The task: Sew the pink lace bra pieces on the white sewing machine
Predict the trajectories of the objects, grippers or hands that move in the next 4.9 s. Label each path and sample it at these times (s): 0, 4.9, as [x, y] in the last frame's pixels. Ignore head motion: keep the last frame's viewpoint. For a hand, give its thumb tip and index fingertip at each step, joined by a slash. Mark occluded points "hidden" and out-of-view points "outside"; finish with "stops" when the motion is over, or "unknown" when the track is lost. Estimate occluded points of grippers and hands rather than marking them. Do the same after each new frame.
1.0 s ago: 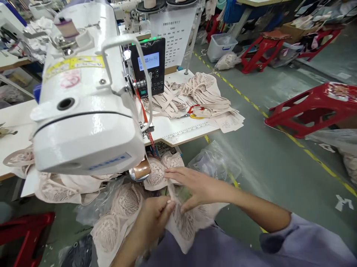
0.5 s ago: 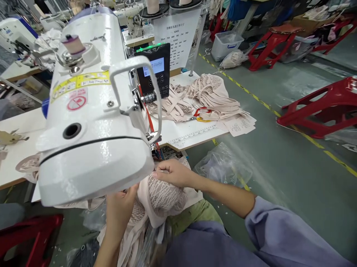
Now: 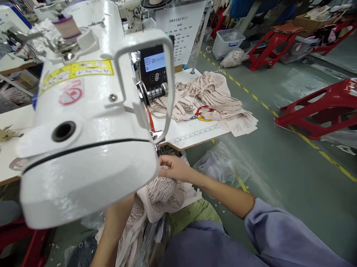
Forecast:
pink lace bra piece: [159, 193] [161, 182]
right hand: [155, 176]/[157, 171] [153, 172]/[155, 163]

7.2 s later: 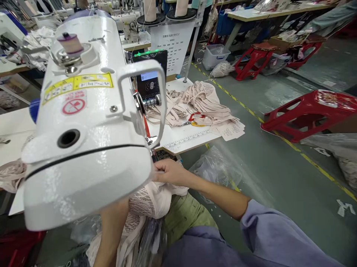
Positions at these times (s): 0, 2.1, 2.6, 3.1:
pink lace bra piece: [150, 199] [194, 171] stops
pink lace bra piece: [131, 228] hidden hidden [184, 228]

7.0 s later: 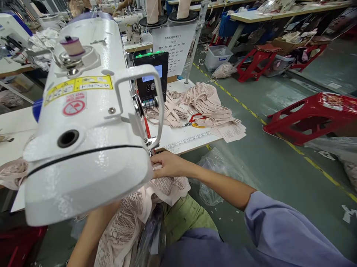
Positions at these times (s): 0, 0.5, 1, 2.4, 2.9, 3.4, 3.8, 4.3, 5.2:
pink lace bra piece: [153, 191] [146, 193] [160, 188] [144, 202] [145, 205] [153, 199] [159, 191] [158, 193] [164, 188]
pink lace bra piece: [120, 237] [120, 237] [120, 237] [120, 237] [120, 237] [120, 237] [120, 237] [105, 256] hidden
left hand: [123, 178]/[119, 178] [127, 179]/[125, 183] [121, 186]/[120, 185] [126, 188]/[127, 193] [123, 193]/[113, 182] [142, 211]/[140, 196] [149, 209]/[150, 194] [101, 253]/outside [154, 226]/[158, 225]

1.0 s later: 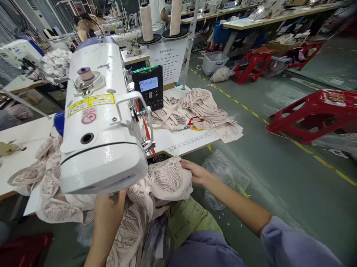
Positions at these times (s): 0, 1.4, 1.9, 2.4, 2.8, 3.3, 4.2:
pink lace bra piece: [157, 184] [145, 197] [145, 197] [153, 196] [160, 191] [159, 194] [165, 188]
pink lace bra piece: [127, 231] [127, 231] [127, 231] [127, 231] [127, 231] [112, 252] [167, 264]
left hand: [124, 186]/[123, 185] [129, 188]/[130, 193] [126, 193]/[117, 183] [145, 213]/[143, 198] [152, 211]/[153, 195] [107, 256]/outside [155, 224]/[160, 224]

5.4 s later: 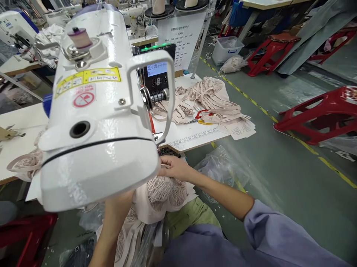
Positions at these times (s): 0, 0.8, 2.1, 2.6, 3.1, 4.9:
pink lace bra piece: [159, 194] [173, 203] [159, 188] [156, 185] [153, 182] [152, 196]
left hand: [131, 181]/[129, 193] [128, 181]/[125, 192] [136, 177]/[134, 181] [127, 178]/[123, 182] [128, 176]/[123, 181] [133, 177]/[132, 183]
right hand: [155, 176]/[154, 171] [186, 191]/[180, 197] [154, 179]/[156, 173] [153, 173]/[156, 167] [168, 161]/[156, 162] unknown

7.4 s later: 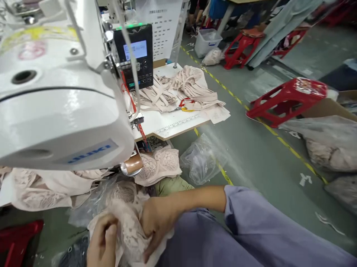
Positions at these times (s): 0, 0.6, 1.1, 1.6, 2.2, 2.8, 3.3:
pink lace bra piece: [129, 230] [169, 211] [143, 176] [144, 173] [151, 172] [146, 180] [137, 177]
left hand: [119, 224]/[119, 220] [165, 193]/[161, 208] [123, 166]/[121, 181] [120, 167]/[111, 186] [118, 168]/[109, 187] [191, 220]/[192, 191] [129, 170]/[123, 186]
right hand: outside/[154, 238] [174, 203]/[155, 170] [134, 161]/[145, 163] [137, 157]/[140, 154] [167, 173]/[168, 179] [185, 212]/[190, 215] [141, 168]/[144, 168]

